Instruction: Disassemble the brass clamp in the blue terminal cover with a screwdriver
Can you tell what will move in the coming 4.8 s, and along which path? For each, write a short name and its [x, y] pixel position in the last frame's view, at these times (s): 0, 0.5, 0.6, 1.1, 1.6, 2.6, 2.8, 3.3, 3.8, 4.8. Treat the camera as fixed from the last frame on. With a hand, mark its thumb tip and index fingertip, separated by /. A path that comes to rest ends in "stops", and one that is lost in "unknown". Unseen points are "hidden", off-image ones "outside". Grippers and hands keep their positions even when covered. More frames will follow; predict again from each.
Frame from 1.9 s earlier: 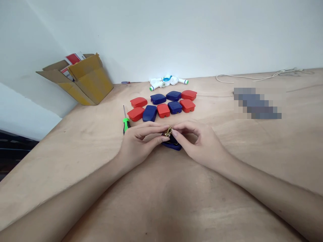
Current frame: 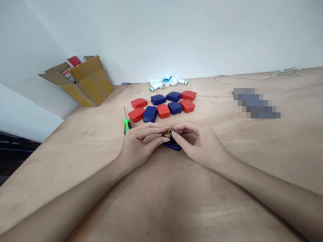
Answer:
small silver nut: hidden hidden [174, 131] [173, 129] [173, 129] [173, 129] [173, 129] [173, 129] [186, 119] [183, 121]
right hand: [174, 135]/[171, 133] [176, 135]/[174, 132] [176, 135]/[174, 131] [175, 133]/[171, 133] [176, 133]/[171, 133] [176, 133]/[171, 133] [177, 133]/[171, 133] [177, 132]/[173, 134] [189, 121]/[188, 125] [188, 122]/[184, 122]

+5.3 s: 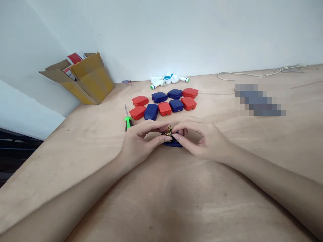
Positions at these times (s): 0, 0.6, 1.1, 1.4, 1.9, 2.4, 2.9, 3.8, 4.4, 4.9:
left hand: [172, 138]/[172, 125] [168, 134]/[174, 125] [169, 138]/[171, 124] [169, 137]/[170, 125] [168, 137]/[166, 135] stops

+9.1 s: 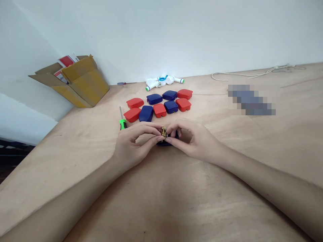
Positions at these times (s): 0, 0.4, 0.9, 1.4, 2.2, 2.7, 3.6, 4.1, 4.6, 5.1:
small silver nut: [167, 136] [167, 136] [167, 135] [167, 136] [179, 120] [180, 121] [181, 121] [180, 121] hidden hidden
right hand: [167, 139]/[166, 136] [168, 139]/[166, 137] [168, 139]/[166, 137] [169, 139]/[168, 137] [183, 122]/[179, 121] [183, 123]/[184, 125] [184, 124]/[185, 126] [184, 125]/[183, 126] [175, 131]/[170, 131] [171, 138]/[167, 139]

